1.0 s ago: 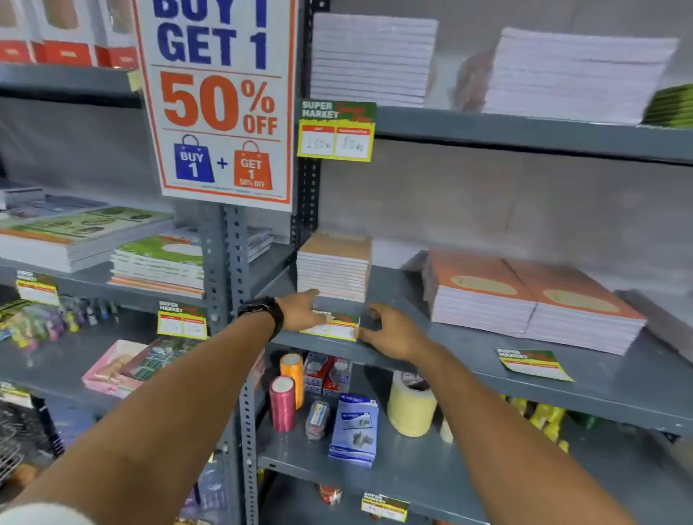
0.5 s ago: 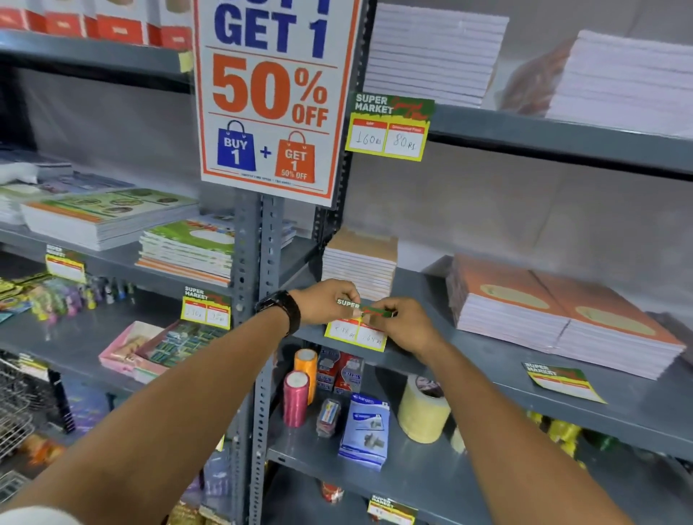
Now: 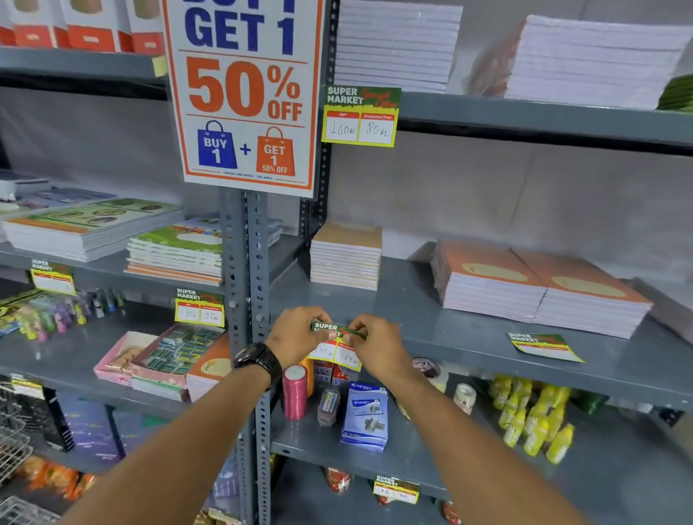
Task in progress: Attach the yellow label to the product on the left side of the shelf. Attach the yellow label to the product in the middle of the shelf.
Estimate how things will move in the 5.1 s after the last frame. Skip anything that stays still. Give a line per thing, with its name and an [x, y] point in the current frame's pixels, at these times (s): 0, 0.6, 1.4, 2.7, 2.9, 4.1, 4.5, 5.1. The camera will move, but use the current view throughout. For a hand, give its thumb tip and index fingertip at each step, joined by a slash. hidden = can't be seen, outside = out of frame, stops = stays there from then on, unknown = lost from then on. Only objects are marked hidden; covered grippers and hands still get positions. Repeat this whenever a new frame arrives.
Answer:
yellow supermarket price label: [545, 346] [545, 346] [545, 346] [552, 347] [547, 352] [564, 386] [564, 385] [544, 382]
left hand: [333, 334]/[330, 329] [332, 329]/[320, 322] [316, 324]/[314, 313] [537, 342]/[517, 329] [528, 341]/[530, 351] [551, 377]/[542, 368] [554, 376]/[544, 365] [533, 371]/[528, 354]
right hand: [347, 336]/[347, 334] [350, 333]/[356, 329] [349, 336]/[365, 318] [573, 345]/[567, 338] [552, 345]/[544, 338] [578, 382]/[576, 382] [576, 381]/[584, 382] [545, 377]/[561, 362]

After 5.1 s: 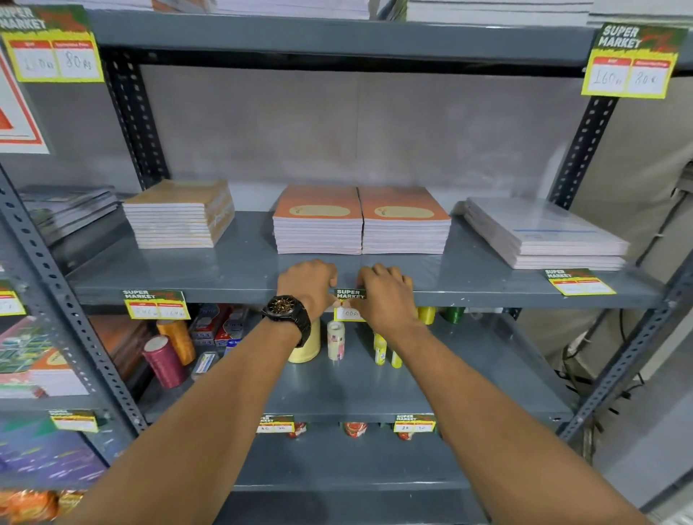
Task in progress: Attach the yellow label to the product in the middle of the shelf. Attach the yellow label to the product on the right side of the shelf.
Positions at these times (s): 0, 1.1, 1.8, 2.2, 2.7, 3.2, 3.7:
yellow supermarket price label: [348, 305] [378, 310] stops
yellow supermarket price label: [579, 283] [579, 283] [584, 282] [583, 281] [596, 313] stops
left hand: [336, 297]/[332, 283] [363, 294]/[363, 277] [569, 277]/[545, 269] [572, 273]/[569, 262] [585, 304]/[581, 298] [582, 303]/[576, 300] [583, 298]/[555, 288]
right hand: [348, 300]/[363, 285] [493, 301]/[484, 289] [598, 289]/[601, 272] [588, 283]/[593, 261] [600, 304]/[608, 301] [602, 304]/[602, 301] [600, 302]/[617, 297]

